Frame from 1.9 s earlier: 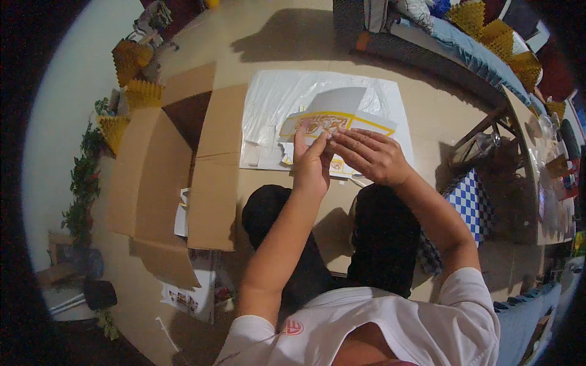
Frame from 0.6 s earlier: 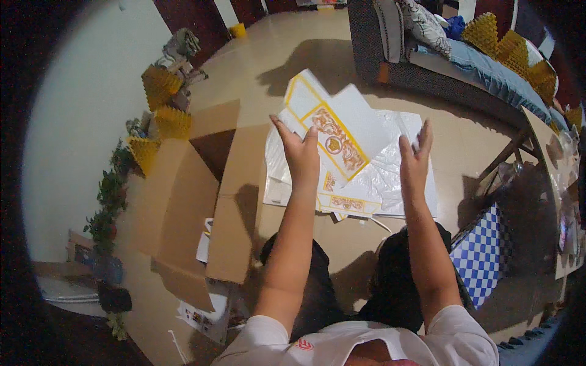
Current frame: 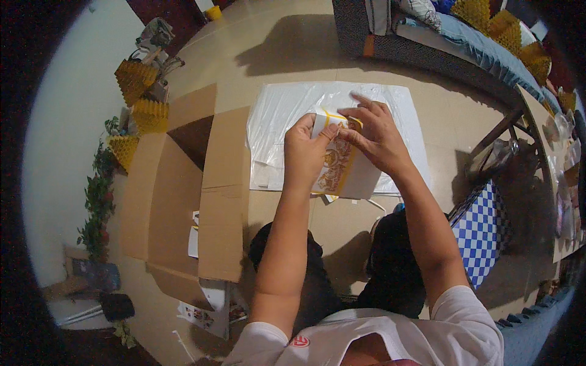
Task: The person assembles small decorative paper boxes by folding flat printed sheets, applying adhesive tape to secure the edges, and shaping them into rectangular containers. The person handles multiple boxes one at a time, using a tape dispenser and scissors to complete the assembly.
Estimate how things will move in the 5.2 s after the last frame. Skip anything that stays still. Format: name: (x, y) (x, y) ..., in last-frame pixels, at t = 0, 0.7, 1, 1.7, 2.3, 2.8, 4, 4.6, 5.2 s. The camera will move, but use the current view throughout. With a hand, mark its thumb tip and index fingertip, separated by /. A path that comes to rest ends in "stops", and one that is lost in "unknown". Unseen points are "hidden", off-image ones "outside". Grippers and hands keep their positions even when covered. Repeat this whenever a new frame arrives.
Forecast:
white paper box sheet with yellow border and orange ornament: (342, 161) (353, 144) (351, 154) (336, 115) (348, 149) (354, 151) (338, 162) (350, 191) (353, 195)
left hand: (338, 123)/(336, 122) (329, 119)/(334, 120) (319, 117)/(328, 119) (279, 114)/(276, 121) (320, 130)/(316, 121) (333, 132)/(317, 122) (318, 120)/(290, 116) (352, 164)/(357, 130) (334, 200)/(345, 171)
right hand: (345, 134)/(346, 111) (374, 116)/(379, 101) (389, 114)/(375, 113) (379, 123)/(379, 120) (397, 112)/(379, 112) (378, 121)/(374, 125) (357, 133)/(345, 142) (352, 142)/(339, 151) (339, 180)/(332, 180)

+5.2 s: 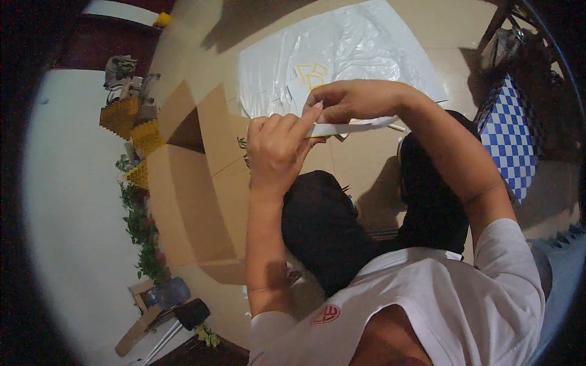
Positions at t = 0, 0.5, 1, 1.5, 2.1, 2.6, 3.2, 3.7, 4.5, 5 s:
white paper box sheet with yellow border and orange ornament: (339, 129) (323, 141) (323, 152) (315, 140) (306, 135) (314, 133) (302, 138) (299, 136) (298, 121) (322, 131)
left hand: (321, 142)/(316, 108) (298, 155)/(288, 128) (286, 162)/(275, 156) (297, 148)/(288, 136) (293, 135)/(289, 130) (304, 133)/(301, 127) (282, 145)/(265, 114) (251, 148)/(243, 122) (223, 137)/(221, 128) (282, 93)/(273, 85)
right hand: (314, 120)/(313, 121) (326, 121)/(332, 124) (317, 128)/(311, 131) (316, 118)/(301, 102) (336, 107)/(312, 77) (343, 116)/(343, 106) (339, 109)/(335, 108) (336, 108)/(334, 103) (338, 93)/(341, 94) (313, 92)/(298, 70)

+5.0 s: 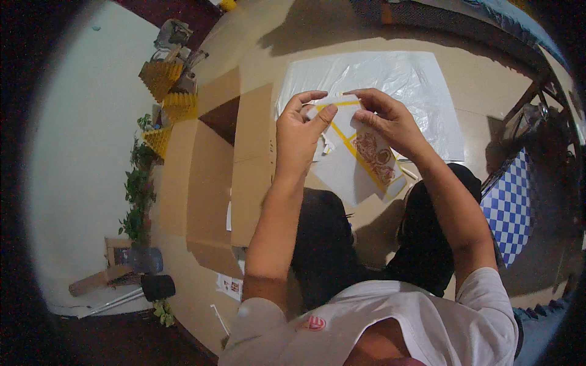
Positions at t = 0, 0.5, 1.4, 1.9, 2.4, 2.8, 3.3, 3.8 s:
white paper box sheet with yellow border and orange ornament: (355, 150) (360, 141) (351, 139) (352, 137) (358, 133) (369, 131) (366, 134) (359, 132)
left hand: (334, 108)/(328, 99) (349, 106)/(350, 103) (350, 111)/(348, 109) (343, 106)/(343, 109) (339, 107)/(342, 94) (356, 110)/(348, 93) (361, 111)/(355, 92) (335, 107)/(327, 103)
right hand: (358, 116)/(351, 95) (369, 110)/(361, 91) (360, 113)/(359, 107) (360, 113)/(358, 114) (369, 101)/(366, 104) (370, 99)/(367, 100) (367, 101)/(367, 101) (400, 77)/(403, 73)

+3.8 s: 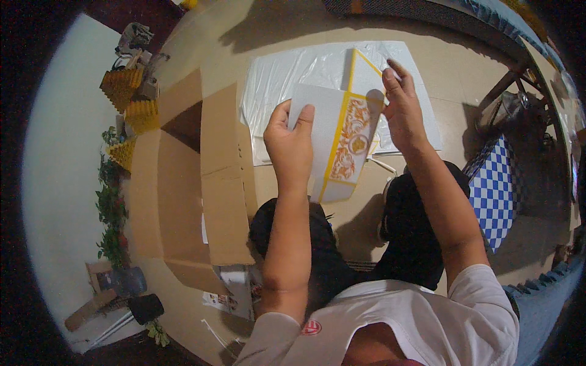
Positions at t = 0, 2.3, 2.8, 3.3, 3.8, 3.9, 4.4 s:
white paper box sheet with yellow border and orange ornament: (341, 135) (349, 84) (341, 91) (339, 78) (378, 70) (368, 65) (301, 101)
left hand: (312, 109)/(303, 104) (306, 104)/(314, 99) (305, 103)/(333, 92) (346, 112)/(330, 91) (343, 119)/(335, 98) (327, 109)/(317, 93) (326, 118)/(295, 93)
right hand: (387, 72)/(386, 66) (355, 92)/(352, 97) (358, 92)/(349, 97) (359, 92)/(353, 95) (397, 86)/(376, 82) (389, 89)/(369, 89) (335, 117)/(335, 92)

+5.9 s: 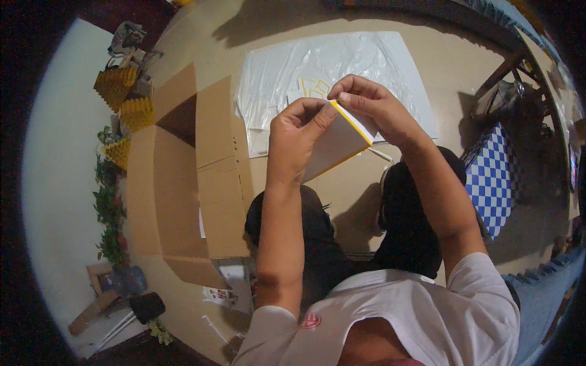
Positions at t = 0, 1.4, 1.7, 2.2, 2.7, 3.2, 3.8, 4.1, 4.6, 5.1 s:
white paper box sheet with yellow border and orange ornament: (339, 137) (327, 108) (333, 119) (345, 120) (349, 120) (359, 116) (364, 107) (356, 85) (340, 83) (340, 82)
left hand: (333, 109)/(330, 107) (304, 102)/(298, 102) (315, 112)/(309, 112) (335, 109)/(328, 111) (335, 109)/(330, 112) (338, 110)/(333, 114) (348, 103)/(343, 109) (347, 105)/(343, 108) (352, 114)/(343, 111) (362, 120)/(357, 113)
right hand: (340, 96)/(335, 100) (433, 111)/(429, 107) (414, 178)/(417, 172) (408, 174)/(410, 173) (409, 180)/(407, 182) (403, 190)/(404, 193) (399, 91)/(396, 88) (366, 100)/(363, 95) (364, 101)/(367, 79) (369, 99)/(370, 84)

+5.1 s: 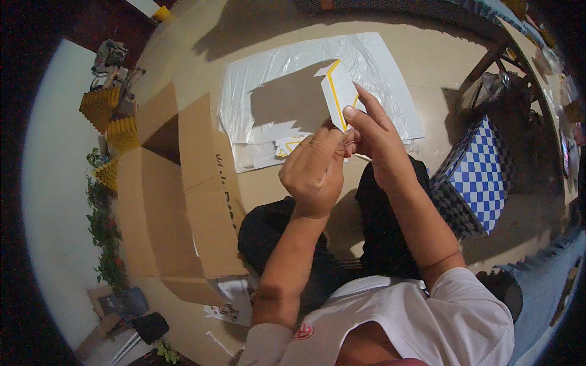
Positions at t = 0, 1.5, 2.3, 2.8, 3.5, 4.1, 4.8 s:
white paper box sheet with yellow border and orange ornament: (316, 97) (377, 120) (358, 156) (374, 154) (388, 163) (342, 123) (349, 122)
left hand: (341, 136)/(335, 129) (349, 129)/(348, 126) (353, 151)/(350, 141) (359, 153)/(360, 138) (380, 170)/(379, 164) (339, 144)/(336, 134) (341, 141)/(332, 133)
right hand: (347, 112)/(349, 95) (401, 111)/(386, 99) (383, 161)/(379, 145) (394, 150)/(390, 138) (386, 167)/(382, 150) (405, 109)/(405, 101) (399, 177)/(400, 176)

